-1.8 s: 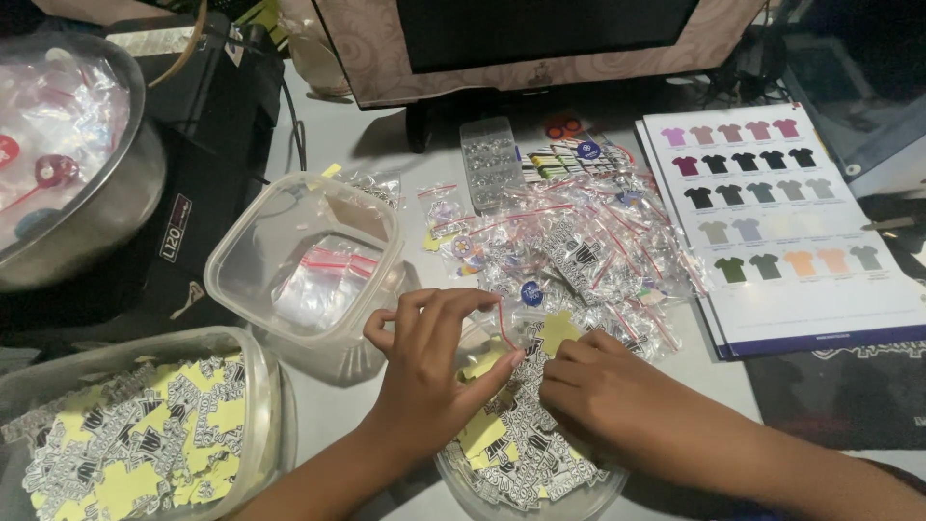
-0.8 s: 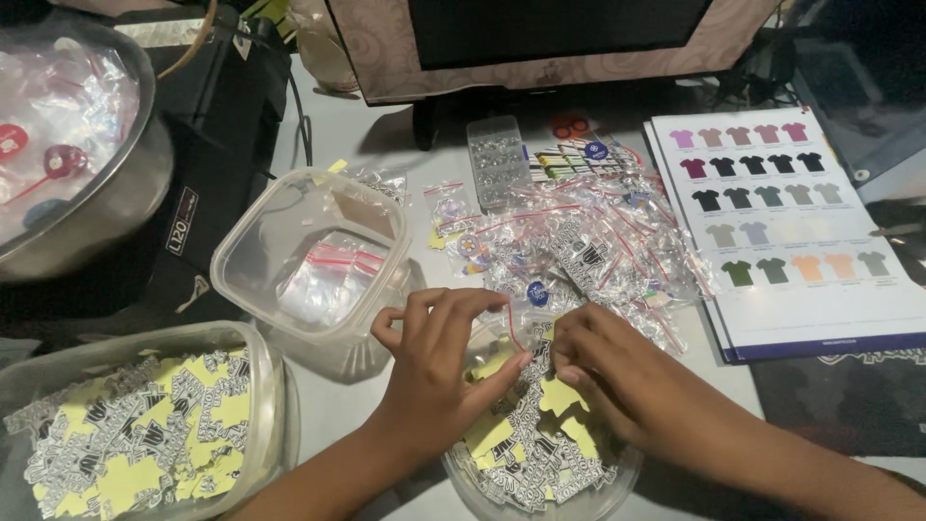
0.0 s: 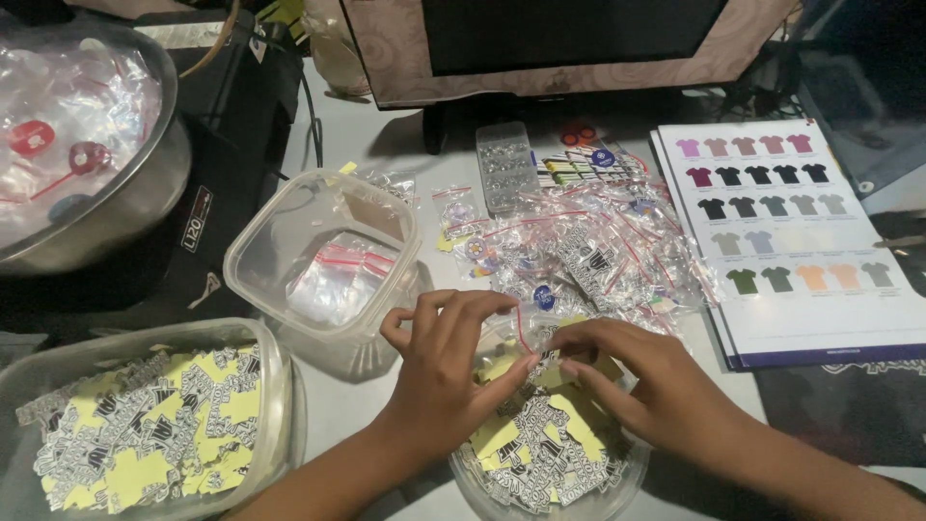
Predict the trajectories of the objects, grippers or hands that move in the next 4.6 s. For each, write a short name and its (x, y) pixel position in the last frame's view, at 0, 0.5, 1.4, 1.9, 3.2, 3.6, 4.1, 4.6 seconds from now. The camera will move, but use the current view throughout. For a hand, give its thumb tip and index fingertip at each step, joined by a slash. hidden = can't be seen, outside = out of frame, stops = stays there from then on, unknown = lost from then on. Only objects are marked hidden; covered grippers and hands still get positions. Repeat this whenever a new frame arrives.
small clear zip bag with red seal: (506, 339) (514, 341) (518, 349) (520, 358) (521, 431) (529, 435) (523, 421) (511, 409)
small orange piece: hidden hidden (563, 345) (544, 345) (526, 421) (526, 445) hidden hidden
bunch of yellow-backed printed stickers: (548, 431) (550, 433) (550, 433) (550, 433) (550, 433) (550, 433) (542, 412) (535, 403)
left hand: (529, 359)/(514, 309) (539, 366)/(517, 313) (544, 379)/(526, 321) (549, 391)/(531, 326) (556, 454)/(527, 385) (557, 463)/(533, 404) (546, 443)/(515, 387) (528, 431)/(494, 380)
right hand: (566, 374)/(551, 346) (602, 334)/(597, 325) (586, 369)/(574, 347) (587, 368)/(564, 346) (571, 429)/(557, 412) (586, 431)/(560, 413) (577, 504)/(574, 447) (534, 440)/(569, 434)

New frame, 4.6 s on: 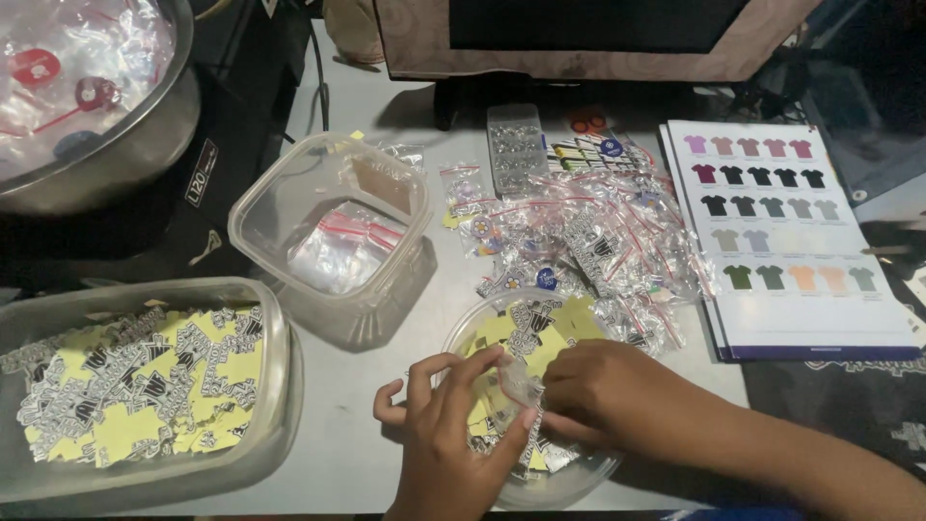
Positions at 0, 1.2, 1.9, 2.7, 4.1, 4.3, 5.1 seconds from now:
small gray piece: hidden hidden hidden hidden (536, 388) (531, 404) (502, 418)
right hand: (533, 420)/(566, 416) (558, 440)/(556, 418) (554, 411)/(552, 405) (549, 427)/(555, 416) (551, 382)/(542, 380) (547, 385)/(548, 385) (556, 409)/(551, 395)

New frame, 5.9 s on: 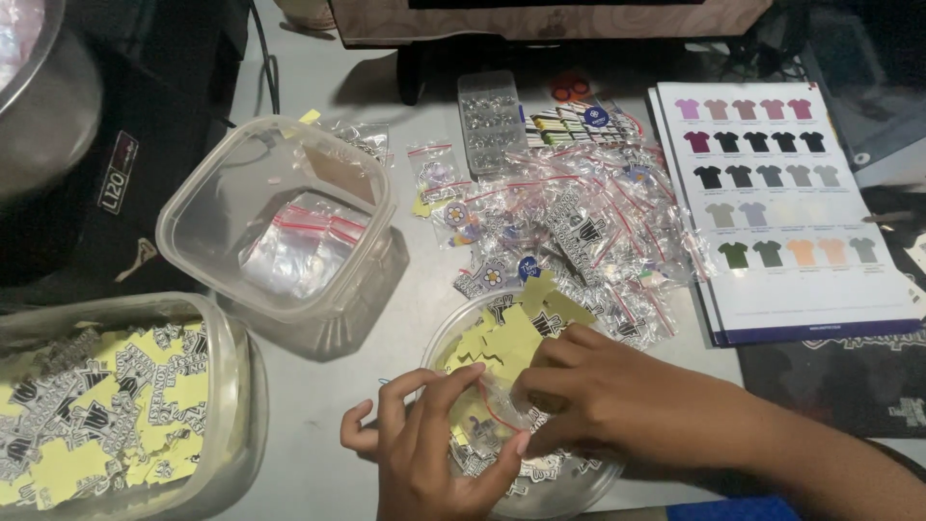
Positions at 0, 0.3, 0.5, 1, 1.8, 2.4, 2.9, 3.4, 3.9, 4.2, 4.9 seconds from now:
small red piece: hidden hidden hidden hidden hidden (552, 402) (531, 393) (484, 429) (485, 424) (485, 423) (491, 427)
bunch of yellow-backed printed stickers: (515, 370) (514, 369) (514, 367) (523, 366) (514, 368) (528, 397) (528, 397) (528, 397) (521, 390) (520, 383) (514, 367)
left hand: (526, 424)/(478, 375) (523, 424)/(477, 373) (524, 426)/(478, 373) (523, 428)/(480, 374) (521, 428)/(476, 377) (516, 429)/(475, 380) (529, 437)/(488, 386) (530, 439)/(493, 388) (526, 432)/(486, 382) (528, 433)/(484, 384) (536, 441)/(496, 384)
right hand: (540, 459)/(538, 456) (534, 456)/(566, 443) (528, 449)/(561, 437) (523, 474)/(544, 467) (527, 442)/(540, 443) (554, 389)/(557, 400) (545, 383)/(532, 389) (520, 416)/(530, 384) (552, 472)/(530, 416) (530, 433)/(548, 419) (531, 456)/(526, 434)

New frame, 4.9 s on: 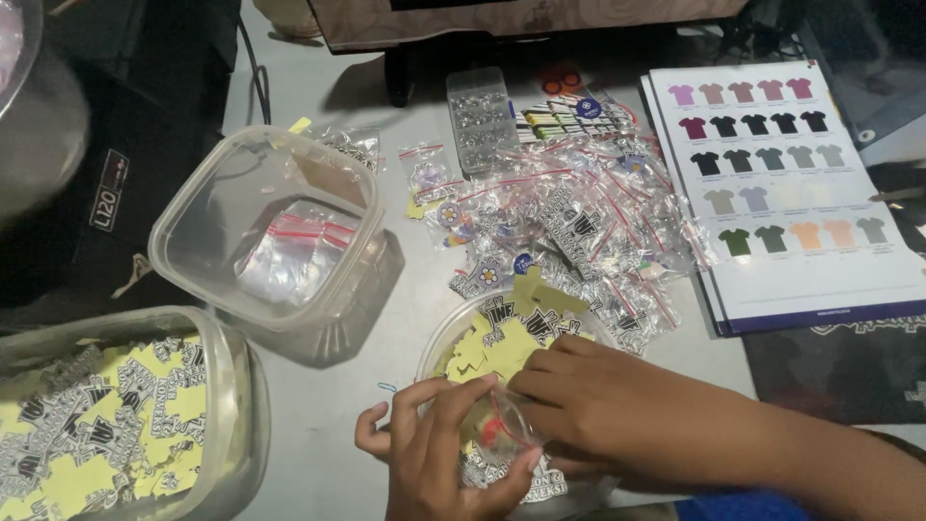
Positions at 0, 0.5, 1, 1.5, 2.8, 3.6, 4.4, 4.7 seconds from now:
small clear zip bag with red seal: (501, 424) (498, 428) (494, 425) (492, 423) (490, 420) (457, 463) (421, 458) (416, 455)
bunch of yellow-backed printed stickers: (512, 368) (506, 369) (511, 365) (507, 369) (517, 376) (518, 413) stops
left hand: (537, 442)/(494, 386) (532, 445)/(488, 388) (529, 443)/(484, 384) (528, 443)/(484, 385) (518, 443)/(467, 389) (492, 482)/(432, 420) (450, 478)/(388, 425) (445, 474)/(380, 421)
right hand: (532, 457)/(526, 435) (517, 424)/(516, 414) (539, 474)/(526, 454) (516, 455)/(530, 428) (537, 438)/(564, 432) (567, 403)/(543, 359) (498, 413)/(494, 402) (538, 374)/(523, 355)

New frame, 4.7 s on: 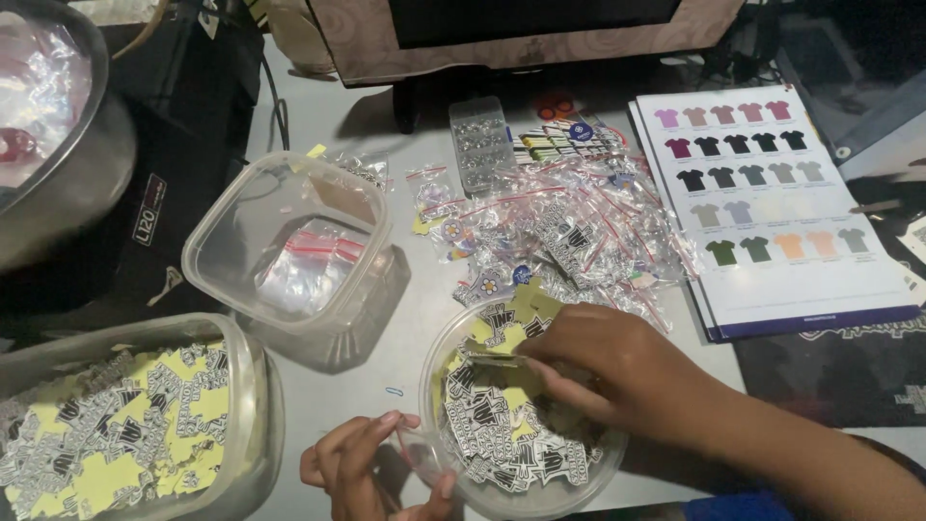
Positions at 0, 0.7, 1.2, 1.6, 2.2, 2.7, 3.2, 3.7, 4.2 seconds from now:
small clear zip bag with red seal: (422, 450) (423, 453) (427, 457) (432, 451) (432, 447) (495, 345) (506, 339) (488, 335) (460, 304)
small red piece: hidden hidden hidden hidden hidden (467, 364) (486, 347) (476, 344) hidden
small orange piece: hidden hidden hidden hidden hidden hidden (544, 314) (506, 338) hidden
bunch of yellow-backed printed stickers: (512, 405) (499, 403) (502, 402) (502, 400) (513, 405) (534, 422) (534, 422) (534, 422) (511, 415)
left hand: (449, 468)/(389, 418) (459, 471)/(395, 423) (463, 472)/(394, 424) (459, 465)/(402, 420) (467, 466)/(408, 414) (530, 380)/(496, 313) (536, 372)/(512, 308) (518, 359)/(491, 292) (474, 323)/(454, 269)
right hand: (535, 372)/(521, 356) (517, 417)/(510, 399) (511, 418)/(526, 419) (507, 411)/(529, 414) (531, 397)/(535, 394) (539, 362)/(541, 352) (553, 320)/(556, 315) (556, 328)/(552, 327) (525, 433)/(526, 412)

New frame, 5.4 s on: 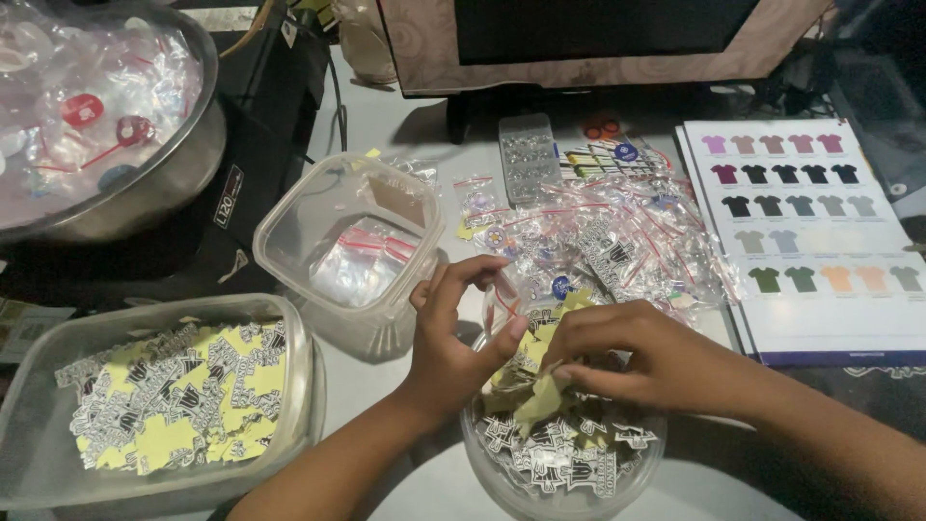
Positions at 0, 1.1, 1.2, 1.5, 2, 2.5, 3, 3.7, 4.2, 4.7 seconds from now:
small red piece: hidden hidden hidden hidden hidden hidden hidden (545, 335) (570, 309) (530, 322)
bunch of yellow-backed printed stickers: (558, 408) (550, 405) (543, 399) (540, 401) (546, 413) (549, 411) (545, 412) (556, 416) stops
left hand: (528, 325)/(499, 263) (521, 326)/(502, 271) (521, 326)/(500, 271) (521, 327)/(502, 271) (523, 328)/(504, 274) (523, 327)/(505, 272) (524, 329)/(503, 274) (529, 333)/(506, 274) (539, 340)/(515, 277) (545, 347)/(527, 281)
right hand: (558, 382)/(545, 380) (615, 405)/(560, 373) (584, 428)/(559, 407) (529, 461)/(540, 415) (515, 417)/(526, 402) (523, 448)/(505, 401) (521, 394)/(536, 390) (553, 341)/(564, 351) (587, 320)/(581, 322) (590, 304)/(589, 326)

